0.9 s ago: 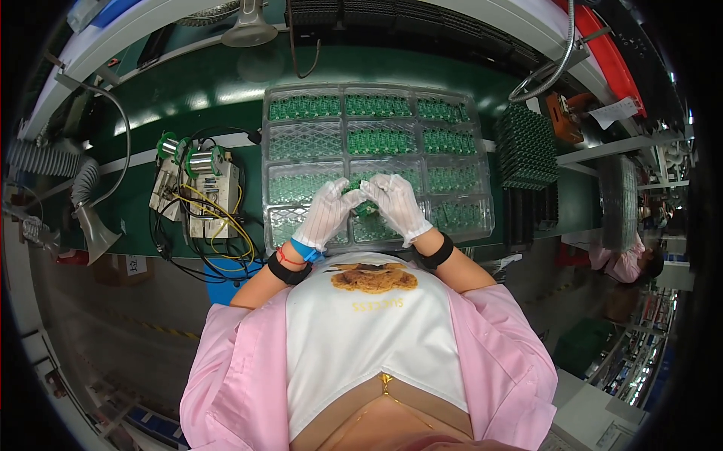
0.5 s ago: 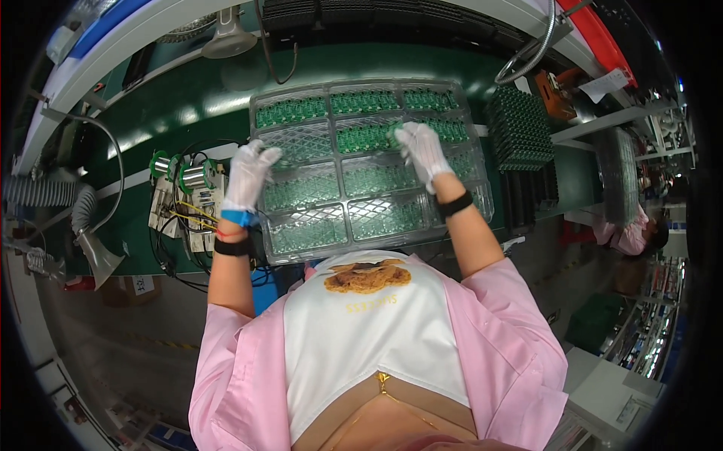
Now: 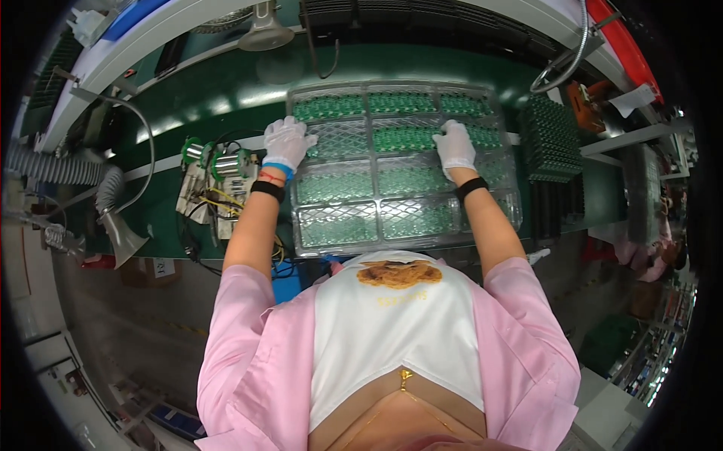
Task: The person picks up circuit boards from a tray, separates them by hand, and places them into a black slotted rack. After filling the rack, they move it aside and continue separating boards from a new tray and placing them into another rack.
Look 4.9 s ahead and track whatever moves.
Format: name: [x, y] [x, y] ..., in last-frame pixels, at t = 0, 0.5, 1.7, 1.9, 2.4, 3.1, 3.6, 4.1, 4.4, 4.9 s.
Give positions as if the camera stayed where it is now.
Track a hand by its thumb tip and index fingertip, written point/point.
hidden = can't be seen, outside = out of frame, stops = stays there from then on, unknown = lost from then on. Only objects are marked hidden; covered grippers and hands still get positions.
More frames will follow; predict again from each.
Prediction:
large green circuit board panel: [554, 133] [554, 133] [560, 139] [563, 140] [529, 184] [470, 174] [469, 147] [464, 164] [464, 171] [435, 198]
narrow green circuit board strip: hidden hidden hidden hidden hidden hidden [347, 214] [337, 208] [344, 218] [330, 229]
left hand: [312, 139]/[300, 132] [302, 144]/[288, 120] [365, 214]/[351, 207] [388, 209]/[373, 197] [495, 206]/[483, 175] [474, 209]/[460, 184] [375, 205]/[350, 197] [343, 191]/[348, 205] [347, 210]/[331, 217] [423, 219]/[411, 200]
right hand: [438, 135]/[445, 128] [439, 142]/[438, 139] [558, 180]/[556, 172] [561, 184]/[563, 185] [530, 185]/[529, 176] [460, 202]/[456, 178] [467, 127]/[443, 134] [464, 145]/[442, 145] [461, 151]/[443, 156] [419, 214]/[413, 207]

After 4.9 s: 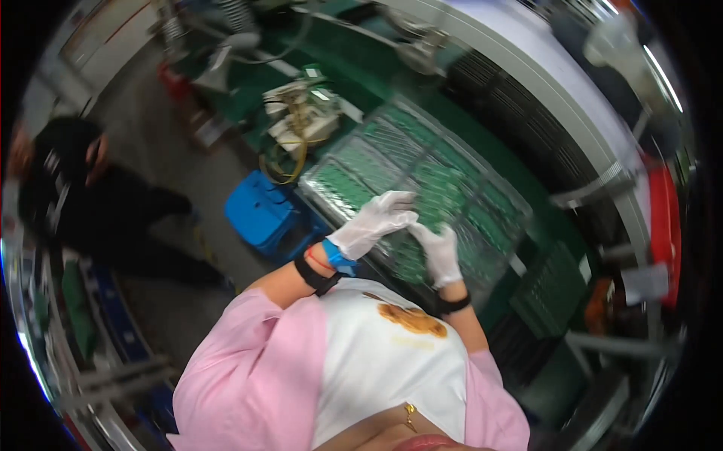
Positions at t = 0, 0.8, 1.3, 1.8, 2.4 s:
large green circuit board panel: [432, 214] [353, 166] [304, 119] [312, 129] hidden
small stack of green circuit boards: hidden hidden [398, 145] [381, 132] hidden
left hand: [410, 209]/[415, 199] [337, 174]/[343, 169] [306, 115]/[313, 112] [322, 115]/[325, 112] [304, 145]/[309, 145]
right hand: [411, 224]/[411, 219] [361, 161]/[369, 146] [397, 140]/[401, 144] [396, 133]/[398, 134] [313, 131]/[321, 139]

